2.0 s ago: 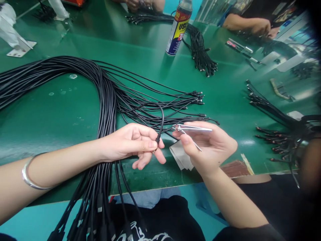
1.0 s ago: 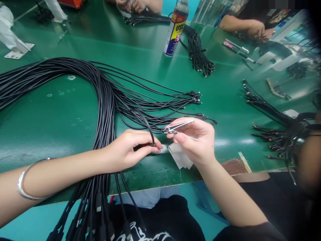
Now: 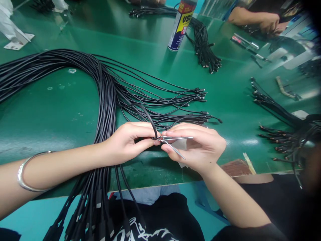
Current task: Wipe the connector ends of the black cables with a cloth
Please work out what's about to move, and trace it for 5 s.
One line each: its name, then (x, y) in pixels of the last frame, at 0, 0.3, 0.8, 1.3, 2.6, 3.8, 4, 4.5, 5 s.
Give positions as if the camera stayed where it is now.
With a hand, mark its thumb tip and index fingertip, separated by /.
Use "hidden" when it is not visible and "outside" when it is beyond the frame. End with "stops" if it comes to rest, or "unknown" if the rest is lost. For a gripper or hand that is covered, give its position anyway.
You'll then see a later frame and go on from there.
silver nail clipper: (174, 142) (172, 140) (176, 124) (175, 134) (172, 139) stops
right hand: (161, 147)/(164, 137) (161, 145)/(167, 134) (169, 139)/(177, 121) (170, 145)/(177, 127) (164, 149)/(172, 132) (163, 146)/(167, 135) (164, 145)/(166, 136) (166, 143)/(166, 137) (166, 142)/(167, 137)

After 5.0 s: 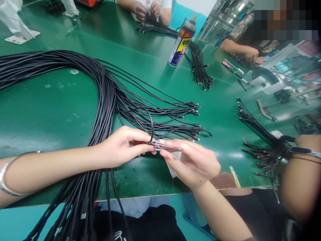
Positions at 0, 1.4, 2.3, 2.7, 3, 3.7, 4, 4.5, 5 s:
silver nail clipper: (167, 147) (169, 135) (163, 152) (163, 153) (163, 152) (164, 151) (165, 150) (181, 129) (176, 131)
black USB cable: (151, 123) (163, 123) (136, 132) (135, 132) (136, 131) (138, 129) (146, 127) (155, 121) (160, 119)
left hand: (156, 149)/(157, 155) (157, 150)/(164, 158) (158, 151)/(154, 151) (154, 150)/(153, 151) (154, 149)/(154, 149) (154, 148)/(152, 147) (153, 149)/(150, 147) (157, 150)/(149, 149) (156, 150)/(148, 151)
right hand: (161, 151)/(163, 146) (174, 133)/(168, 129) (156, 158)/(163, 147) (155, 160)/(158, 151) (155, 159)/(158, 153) (160, 153)/(160, 150) (159, 156)/(161, 150) (180, 129)/(181, 125) (182, 127)/(173, 127)

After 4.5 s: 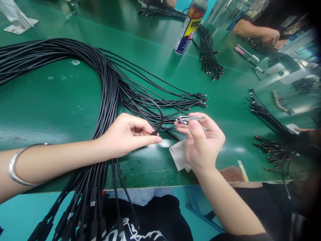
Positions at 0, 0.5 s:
right hand: (188, 121)/(189, 117) (191, 118)/(181, 118)

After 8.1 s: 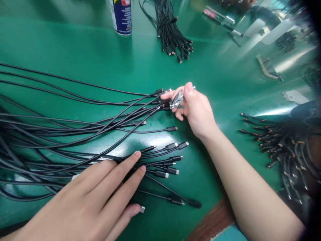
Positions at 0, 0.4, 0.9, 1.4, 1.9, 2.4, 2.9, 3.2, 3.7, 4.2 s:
silver nail clipper: (178, 99) (180, 103) (178, 114) (184, 100) (195, 100) (166, 106) (195, 96) (178, 109) (187, 98) (203, 92)
black USB cable: (135, 127) (132, 130) (141, 139) (144, 138) (144, 138) (144, 138) (144, 138) (144, 138) hidden hidden
right hand: (193, 75)/(171, 100) (197, 74)/(173, 103) (179, 90)/(172, 113) (200, 79)/(179, 101) (212, 72)/(187, 102) (173, 103)/(161, 109) (216, 77)/(185, 98) (187, 94)/(170, 110) (196, 82)/(180, 99) (216, 67)/(201, 89)

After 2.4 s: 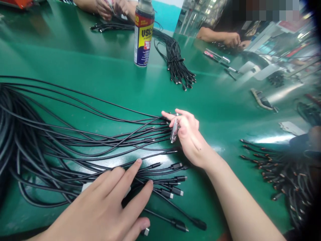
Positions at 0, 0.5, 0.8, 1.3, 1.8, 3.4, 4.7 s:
silver nail clipper: (175, 129) (199, 124) (185, 133) (193, 124) (206, 121) (159, 154) (115, 230)
black USB cable: hidden hidden hidden hidden hidden (127, 147) (99, 161)
small white cloth: (87, 187) (87, 187) (87, 187) (87, 187) hidden hidden outside
left hand: (144, 212)/(153, 183) (143, 211)/(151, 183) (145, 209)/(152, 183) (143, 211)/(152, 184) (130, 132)/(131, 135) (127, 148)/(123, 148) (102, 226)/(100, 209)
right hand: (182, 129)/(169, 130) (216, 113)/(190, 123) (194, 123)/(177, 132) (200, 114)/(186, 124) (216, 106)/(204, 118) (165, 157)/(157, 151) outside/(106, 219)

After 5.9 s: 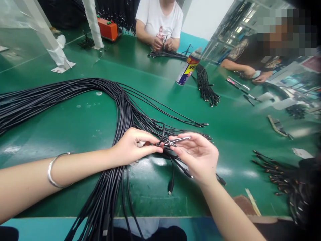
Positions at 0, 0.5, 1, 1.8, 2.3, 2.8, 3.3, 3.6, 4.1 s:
silver nail clipper: (176, 141) (176, 151) (175, 151) (174, 152) (173, 152) (183, 144) (181, 139) stops
black USB cable: (164, 128) (165, 130) (165, 131) (165, 131) (165, 131) (166, 131) (167, 130) (171, 132) (167, 131)
small white cloth: (138, 149) (140, 151) (140, 154) (140, 156) (140, 156) (139, 156) (139, 154) (138, 158) (137, 157)
left hand: (163, 151)/(164, 148) (163, 153)/(166, 151) (163, 153)/(166, 152) (164, 152)/(165, 153) (163, 153)/(164, 153) (163, 154)/(163, 152) (164, 153)/(161, 154) (165, 152)/(162, 160) (166, 156)/(159, 155)
right hand: (172, 150)/(179, 138) (169, 158)/(174, 143) (168, 159)/(172, 145) (167, 158)/(171, 148) (169, 158)/(170, 150) (178, 148)/(182, 142) (179, 143)/(181, 135) (181, 138)/(176, 136) (177, 142)/(178, 136)

